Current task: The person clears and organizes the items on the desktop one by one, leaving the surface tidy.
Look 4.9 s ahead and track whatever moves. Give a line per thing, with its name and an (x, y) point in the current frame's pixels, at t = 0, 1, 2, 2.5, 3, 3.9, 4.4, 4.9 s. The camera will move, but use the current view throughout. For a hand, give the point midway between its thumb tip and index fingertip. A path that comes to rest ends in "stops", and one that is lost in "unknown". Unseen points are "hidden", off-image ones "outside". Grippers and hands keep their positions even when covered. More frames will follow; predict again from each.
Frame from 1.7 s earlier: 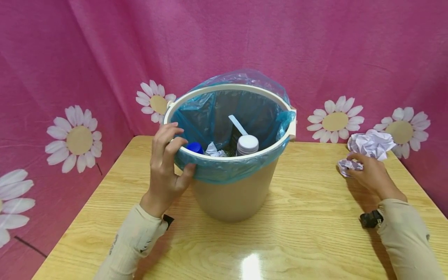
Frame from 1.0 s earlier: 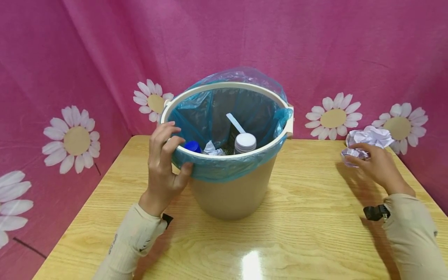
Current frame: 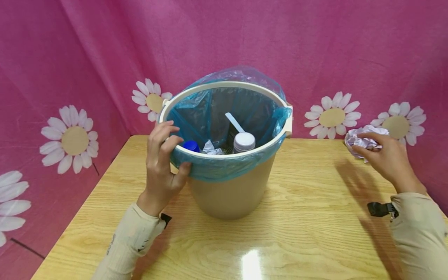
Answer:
small crumpled white paper ball: (360, 142) (362, 135) (362, 128) (358, 125) (352, 120) (325, 109) (290, 96) (257, 98)
right hand: (352, 142) (356, 132) (354, 126) (352, 124) (347, 123) (323, 110) (288, 100) (253, 101)

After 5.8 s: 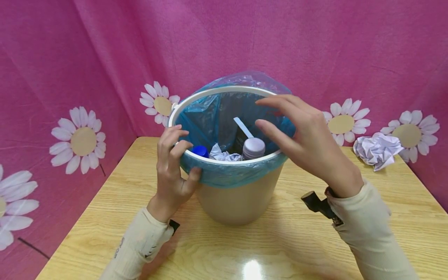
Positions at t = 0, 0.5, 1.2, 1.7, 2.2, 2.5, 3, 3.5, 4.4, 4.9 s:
large crumpled white paper: (377, 150) (377, 150) (377, 150) (377, 150) (377, 150) (377, 150) (377, 150) (387, 148) (378, 151) (377, 141)
right hand: (259, 117) (289, 119) (321, 125) (346, 122) (365, 124) (366, 130) (372, 142) (368, 157) (373, 156) (374, 145)

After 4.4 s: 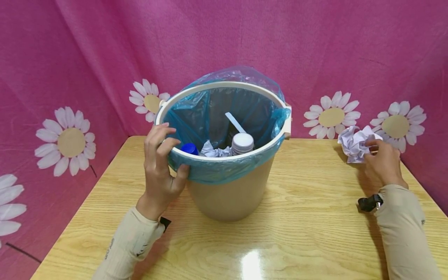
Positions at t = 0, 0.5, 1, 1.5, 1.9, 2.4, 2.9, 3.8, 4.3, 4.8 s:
large crumpled white paper: (359, 143) (355, 133) (350, 120) (350, 113) (353, 109) (354, 105) (351, 102) (331, 89) (313, 78) (264, 79)
right hand: (363, 148) (363, 137) (360, 127) (361, 119) (364, 116) (368, 112) (366, 110) (349, 99) (336, 86) (302, 89)

